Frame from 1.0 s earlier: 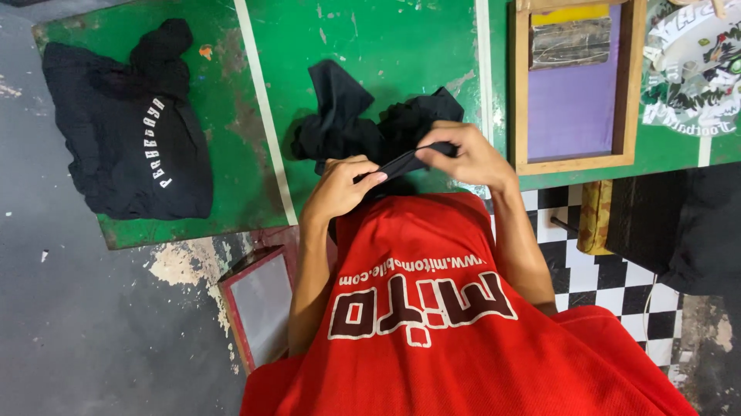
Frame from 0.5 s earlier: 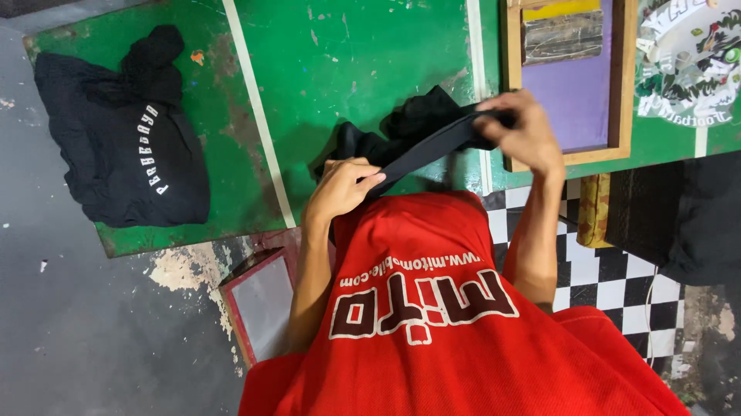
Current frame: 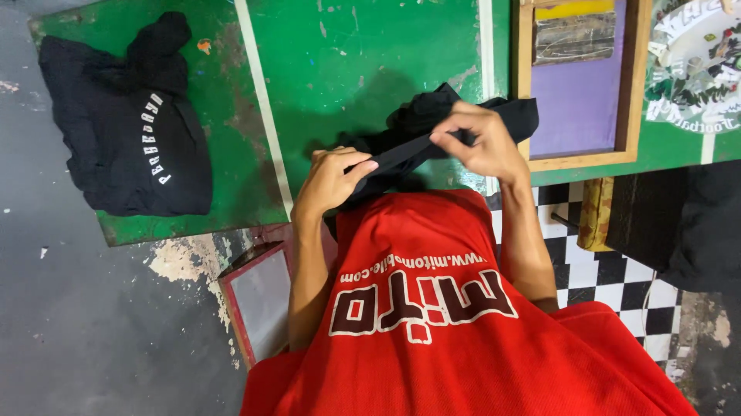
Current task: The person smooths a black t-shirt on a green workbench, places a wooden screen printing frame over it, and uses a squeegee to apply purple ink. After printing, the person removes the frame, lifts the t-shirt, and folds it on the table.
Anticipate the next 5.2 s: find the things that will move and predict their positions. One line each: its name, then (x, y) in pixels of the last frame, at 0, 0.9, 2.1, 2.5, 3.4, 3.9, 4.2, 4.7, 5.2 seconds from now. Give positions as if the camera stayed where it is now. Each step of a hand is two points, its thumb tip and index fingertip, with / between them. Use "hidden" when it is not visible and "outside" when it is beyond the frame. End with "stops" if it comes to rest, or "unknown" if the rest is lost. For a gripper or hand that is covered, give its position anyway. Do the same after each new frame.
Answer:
plain black t-shirt: (419, 139) (422, 135) (427, 137) (428, 138) (419, 142) (408, 124) (413, 116) (413, 120) (424, 115)
left hand: (376, 165)/(376, 163) (365, 165)/(367, 153) (397, 152)/(350, 91) (389, 176)/(359, 113) (360, 171)/(353, 158) (307, 100)/(306, 90) (337, 121)/(331, 105) (351, 137)/(331, 95) (376, 152)/(362, 106)
right hand: (430, 141)/(430, 142) (407, 163)/(403, 156) (404, 134)/(391, 151) (411, 134)/(389, 149) (438, 130)/(445, 111) (430, 117)/(426, 124) (423, 143)/(423, 136) (455, 79)/(429, 89) (407, 124)/(404, 113)

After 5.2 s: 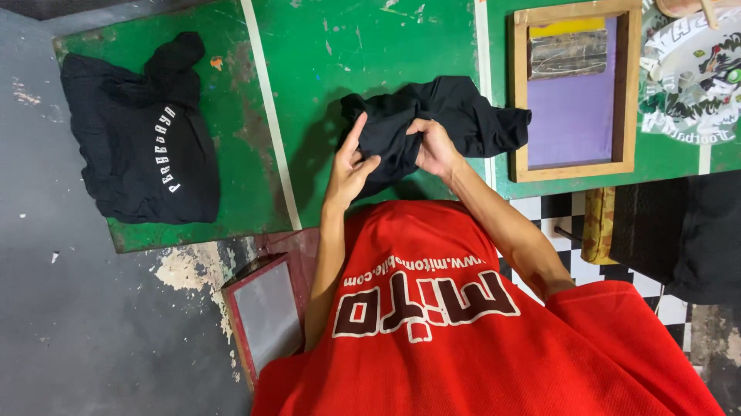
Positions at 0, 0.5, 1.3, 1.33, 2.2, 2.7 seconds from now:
left hand: (376, 159)/(362, 116) (370, 146)/(360, 121) (359, 146)/(341, 120) (366, 142)/(350, 116) (375, 117)/(365, 88) (395, 144)/(390, 169)
right hand: (406, 135)/(403, 125) (391, 113)/(400, 115) (408, 135)/(411, 111) (405, 140)/(406, 116) (413, 141)/(416, 145) (415, 125)/(412, 115)

